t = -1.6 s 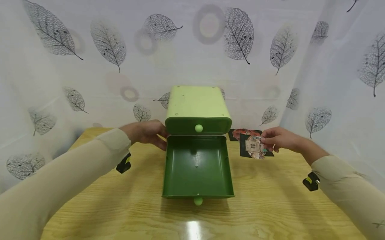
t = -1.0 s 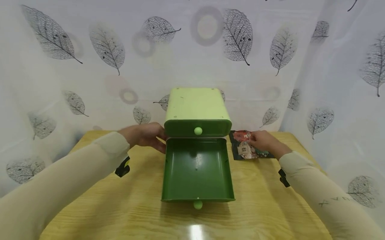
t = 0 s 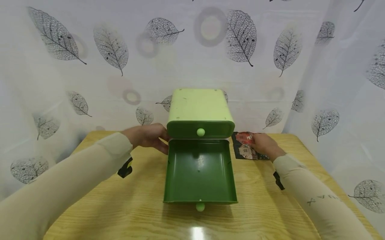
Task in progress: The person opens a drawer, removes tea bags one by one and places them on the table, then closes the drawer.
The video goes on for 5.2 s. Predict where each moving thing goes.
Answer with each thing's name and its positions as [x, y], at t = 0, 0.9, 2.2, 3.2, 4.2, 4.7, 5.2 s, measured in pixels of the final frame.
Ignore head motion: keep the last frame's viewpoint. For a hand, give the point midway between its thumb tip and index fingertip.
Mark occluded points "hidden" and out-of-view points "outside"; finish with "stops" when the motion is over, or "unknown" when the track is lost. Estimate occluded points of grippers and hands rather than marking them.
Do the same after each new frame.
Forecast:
right hand: [252, 145] [245, 157] [207, 222] [199, 208] [198, 206] [199, 197] [199, 190]

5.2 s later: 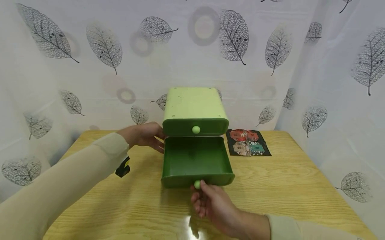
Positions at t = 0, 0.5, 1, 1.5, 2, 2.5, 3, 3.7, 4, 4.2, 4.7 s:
green plastic drawer with round knob: [197, 164] [197, 161] [197, 159] [196, 156] [196, 153] [195, 151] [194, 148] [194, 142] stops
right hand: [194, 186] [195, 180] [194, 176] [194, 168] [194, 164] [195, 160] [193, 154] [194, 145] [195, 148] [196, 154] [196, 163]

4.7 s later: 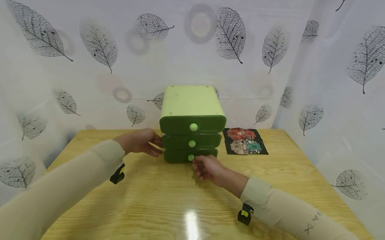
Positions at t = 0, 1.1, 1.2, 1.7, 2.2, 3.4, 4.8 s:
green plastic drawer with round knob: [191, 156] [189, 155] [189, 156] [190, 159] [190, 162] [192, 173] [194, 181]
left hand: [161, 142] [167, 151] stops
right hand: [194, 162] [186, 160] [186, 161] [185, 165] [186, 172] [188, 195] [191, 216]

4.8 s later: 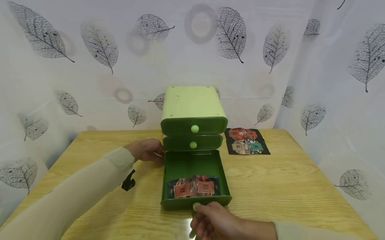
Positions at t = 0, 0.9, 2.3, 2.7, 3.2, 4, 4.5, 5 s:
red and black tea bag: [206, 187] [206, 187] [209, 170] [227, 160] [254, 160] [267, 168] [268, 165] [268, 164]
right hand: [192, 216] [197, 174] [206, 167] [224, 154] [249, 153] [262, 164] [264, 158] [264, 157]

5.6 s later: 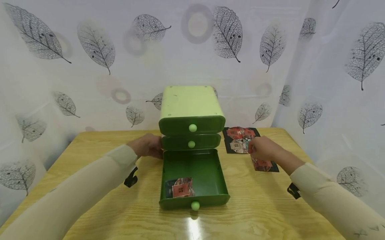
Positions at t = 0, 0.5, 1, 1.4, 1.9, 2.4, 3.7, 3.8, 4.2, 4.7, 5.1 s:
red and black tea bag: [179, 189] [179, 189] [179, 189] [177, 189] [177, 189] [179, 185] [240, 156] [242, 156] [243, 163] stops
right hand: [250, 155] [221, 167] [190, 183] [179, 184] [180, 187] [182, 180] [243, 149] [244, 150] [243, 156] stops

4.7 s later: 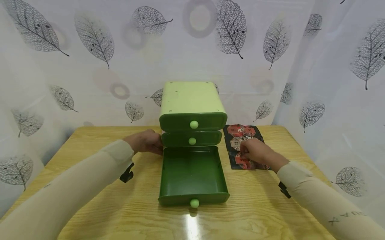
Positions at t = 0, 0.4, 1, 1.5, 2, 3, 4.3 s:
right hand: [241, 156] [241, 155] [251, 161] [259, 162] [245, 159] [207, 217] [186, 200]

